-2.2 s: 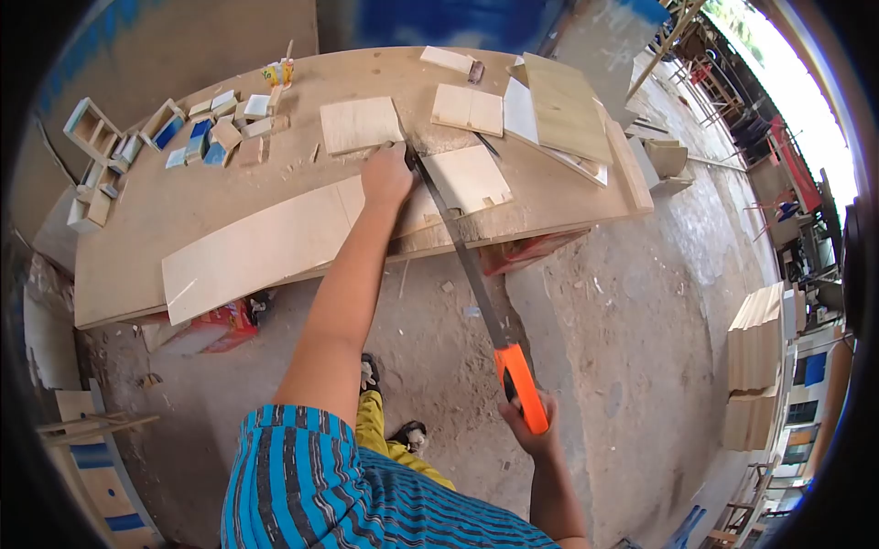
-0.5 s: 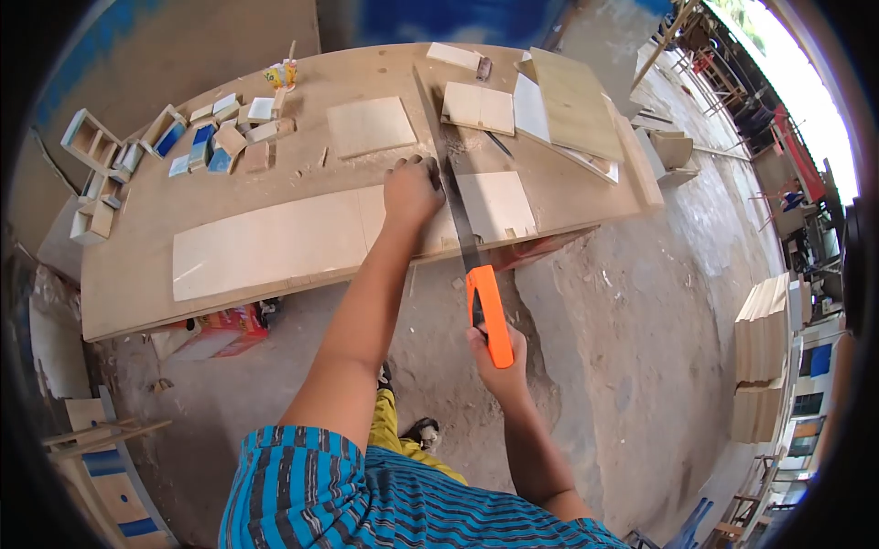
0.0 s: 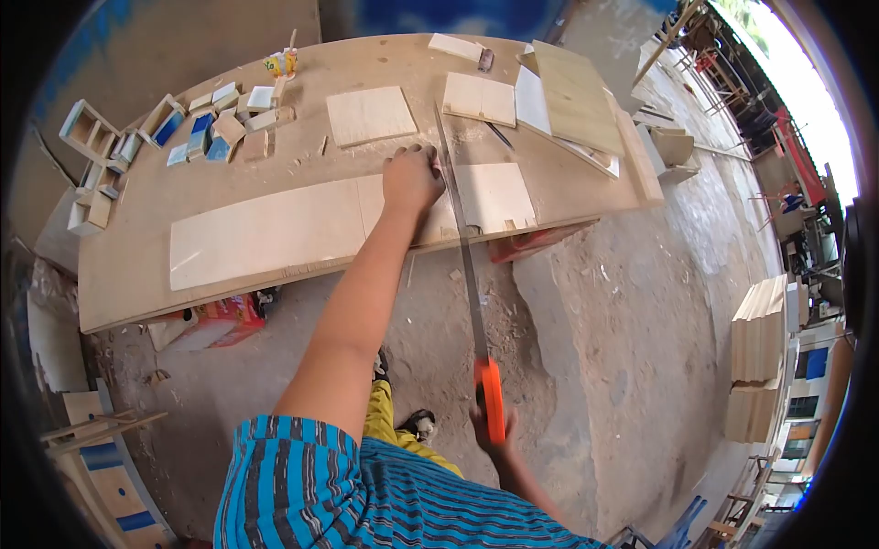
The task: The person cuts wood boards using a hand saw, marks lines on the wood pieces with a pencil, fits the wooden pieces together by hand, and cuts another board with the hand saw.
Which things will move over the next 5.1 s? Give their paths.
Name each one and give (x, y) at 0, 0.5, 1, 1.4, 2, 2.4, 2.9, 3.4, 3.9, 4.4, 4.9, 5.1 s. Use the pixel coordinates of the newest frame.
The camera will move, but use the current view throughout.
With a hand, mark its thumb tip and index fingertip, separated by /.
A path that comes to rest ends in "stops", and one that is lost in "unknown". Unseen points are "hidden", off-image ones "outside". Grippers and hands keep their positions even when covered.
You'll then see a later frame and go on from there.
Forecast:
hand saw with orange handle: (485, 362) (467, 238) (483, 348) (511, 353) (509, 366) (502, 330) (496, 323) (494, 333) (511, 299) (479, 323) (480, 257) (482, 289)
right hand: (468, 409)/(481, 419) (454, 302)/(465, 318) (467, 398)/(480, 409) (510, 430)/(527, 406) (502, 420)/(513, 428) (498, 388)/(509, 400) (492, 380)/(500, 387) (487, 391)/(497, 393) (512, 367)/(523, 348) (467, 386)/(479, 380) (476, 327)/(480, 326) (479, 354)/(485, 354)

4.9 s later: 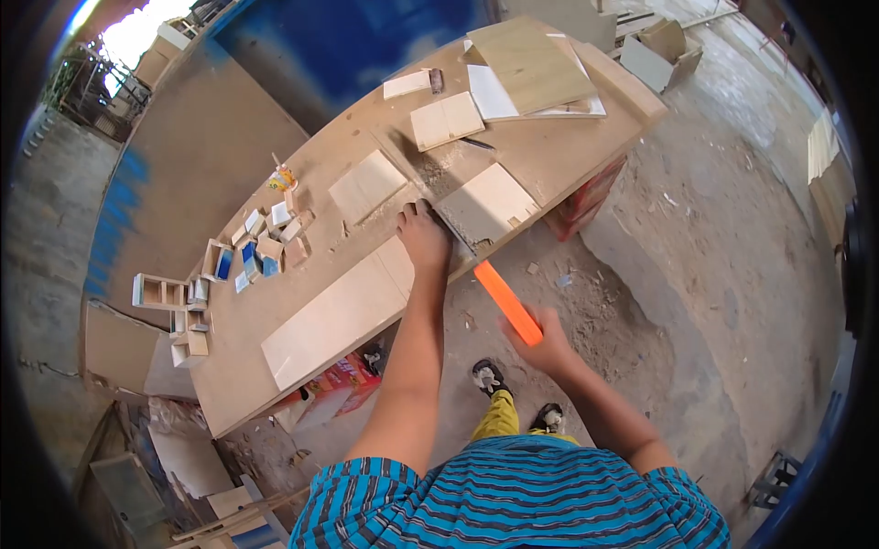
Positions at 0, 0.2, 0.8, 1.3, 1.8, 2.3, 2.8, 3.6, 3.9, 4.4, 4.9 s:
hand saw with orange handle: (483, 269) (501, 293) (531, 314) (579, 376) (543, 340) (532, 315) (524, 310) (569, 378) (578, 349) (559, 348) (524, 317)
right hand: (502, 329)/(509, 326) (517, 350)/(526, 348) (546, 367)/(560, 372) (584, 428)/(597, 426) (550, 389)/(564, 391) (545, 364)/(559, 369) (541, 359)/(551, 360) (573, 418)/(584, 423) (582, 393)/(594, 399) (570, 395)/(583, 401) (536, 368)/(550, 374)

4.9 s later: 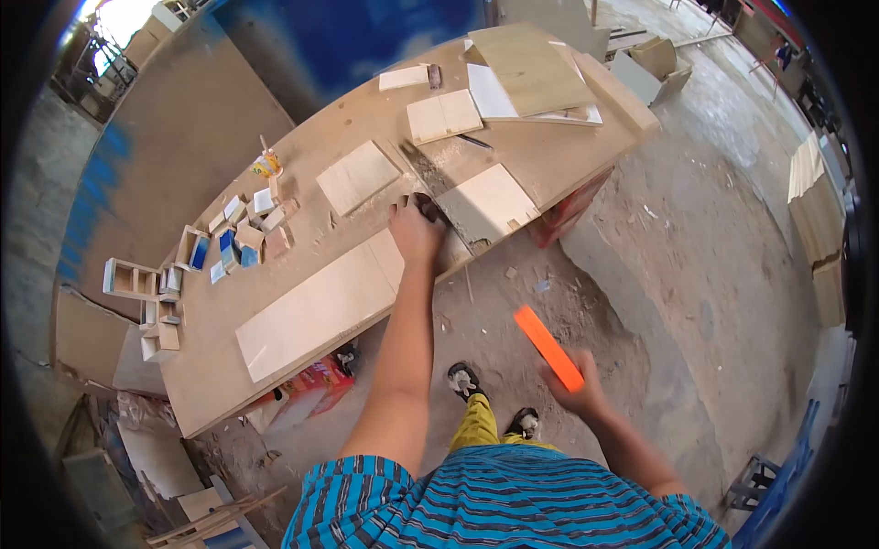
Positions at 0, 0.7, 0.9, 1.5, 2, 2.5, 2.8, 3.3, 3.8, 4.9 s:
hand saw with orange handle: (523, 316) (574, 395) (538, 347) (528, 317) (519, 316) (570, 361) (533, 326) (491, 283) (573, 398) (536, 345)
left hand: (430, 212)/(427, 203) (427, 210)/(420, 203) (433, 211)/(427, 203) (425, 211)/(414, 202) (418, 209)/(408, 198) (422, 209)/(417, 202) stops
right hand: (535, 367)/(549, 374) (577, 439)/(591, 444) (544, 397)/(561, 403) (542, 365)/(560, 379) (532, 362)/(552, 374) (571, 405)/(586, 410) (543, 380)/(560, 389) (504, 337)/(522, 347) (573, 439)/(587, 444) (542, 399)/(559, 405)

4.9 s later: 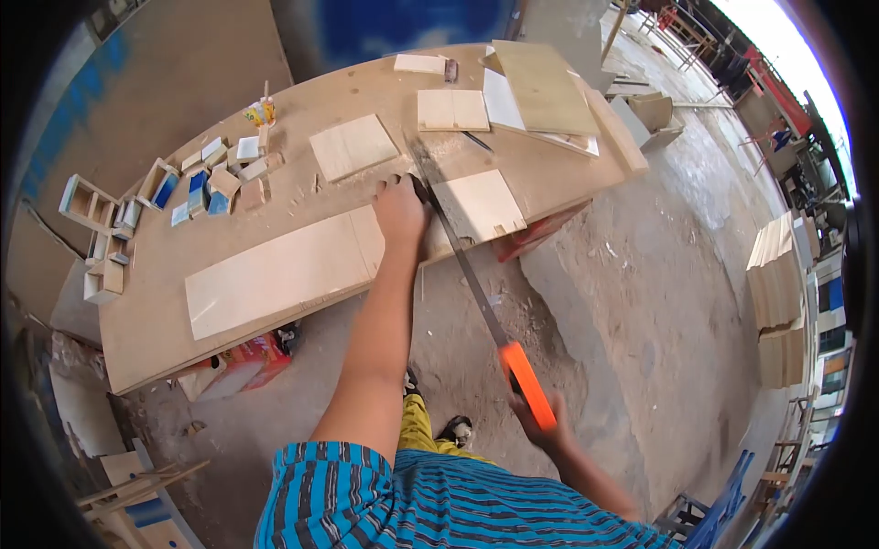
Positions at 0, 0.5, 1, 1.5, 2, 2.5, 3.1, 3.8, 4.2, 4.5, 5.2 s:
hand saw with orange handle: (508, 349) (486, 270) (519, 371) (539, 404) (536, 392) (537, 383) (548, 428) (502, 362) (490, 280) (482, 270) (546, 380)
long light plywood board: (352, 248) (345, 249) (352, 248) (349, 250) (346, 246) (346, 234) (360, 225) (366, 229) (364, 233) stops
left hand: (417, 199)/(411, 187) (412, 188)/(408, 186) (419, 200)/(414, 189) (411, 187)/(408, 183) (411, 186)/(408, 174) (408, 179)/(406, 174) (419, 187)/(413, 172) (427, 196)/(423, 179) (431, 198)/(427, 182) (434, 203)/(426, 184) (418, 189)/(413, 180)
right hand: (509, 403)/(524, 412) (495, 324)/(507, 341) (519, 419)/(534, 426) (536, 444)/(549, 452) (530, 437)/(545, 446) (538, 433)/(550, 437) (545, 467)/(554, 471) (502, 418)/(512, 423) (493, 335)/(502, 347) (484, 338)/(488, 343) (543, 427)/(548, 430)

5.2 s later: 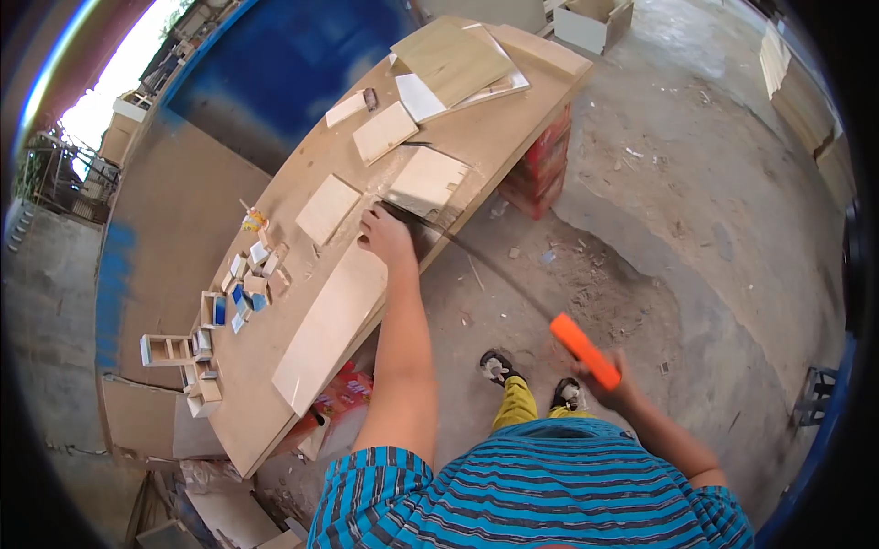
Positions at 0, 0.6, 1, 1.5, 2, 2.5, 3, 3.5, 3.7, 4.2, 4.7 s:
hand saw with orange handle: (560, 324) (514, 299) (502, 305) (507, 313) (513, 323) (522, 299) (492, 295) (464, 250) (449, 247) (446, 263) (512, 331)
long light plywood board: (360, 274) (359, 268) (365, 265) (362, 269) (360, 271) (359, 275) (348, 276) (323, 269) (325, 266) (340, 274) (351, 281)
left hand: (384, 214)/(378, 209) (392, 213)/(382, 207) (399, 221)/(387, 202) (399, 222)/(387, 205) (397, 219)/(386, 205) (408, 224)/(385, 208) (412, 245)/(393, 220) (376, 214)/(379, 202) (373, 217)/(373, 205) (384, 225)/(386, 215) (407, 237)/(398, 231)
right hand: (574, 371)/(584, 372) (540, 343)/(550, 339) (521, 349)/(535, 354) (527, 359)/(539, 359) (528, 369)/(541, 370) (543, 344)/(561, 352) (523, 354)/(537, 348) (502, 317)/(512, 293) (484, 317)/(498, 299) (474, 334)/(486, 315) (546, 402)/(553, 386)

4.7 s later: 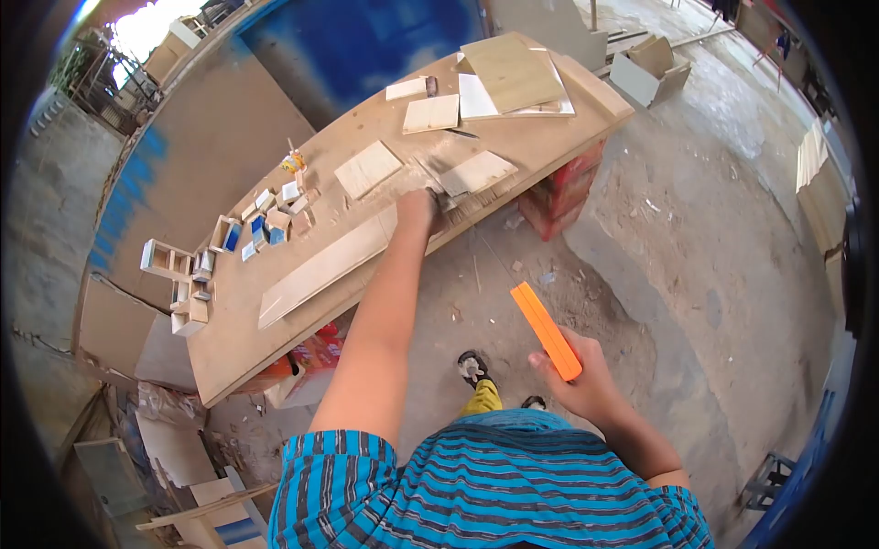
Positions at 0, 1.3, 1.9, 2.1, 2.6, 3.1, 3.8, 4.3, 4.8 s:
hand saw with orange handle: (521, 291) (492, 235) (506, 248) (514, 254) (464, 198) (482, 234) (482, 225) (488, 223) (526, 319)
long light plywood board: (376, 235) (367, 228) (363, 223) (362, 223) (362, 219) (363, 223) (367, 224) (368, 222) (383, 242)
left hand: (437, 210)/(431, 204) (418, 193)/(421, 189) (417, 185)/(417, 184) (418, 189)/(418, 186) (419, 184)/(418, 181) (419, 185)/(418, 183) (417, 190)/(415, 187) (421, 190)/(421, 187) (454, 240)/(433, 202)
right hand: (536, 359)/(544, 349) (513, 317)/(527, 296) (535, 330)/(551, 321) (545, 340)/(561, 327) (488, 268)/(501, 258) (500, 299)/(509, 290) (505, 304)/(517, 288) (513, 292)/(523, 282) (532, 362)/(544, 361)

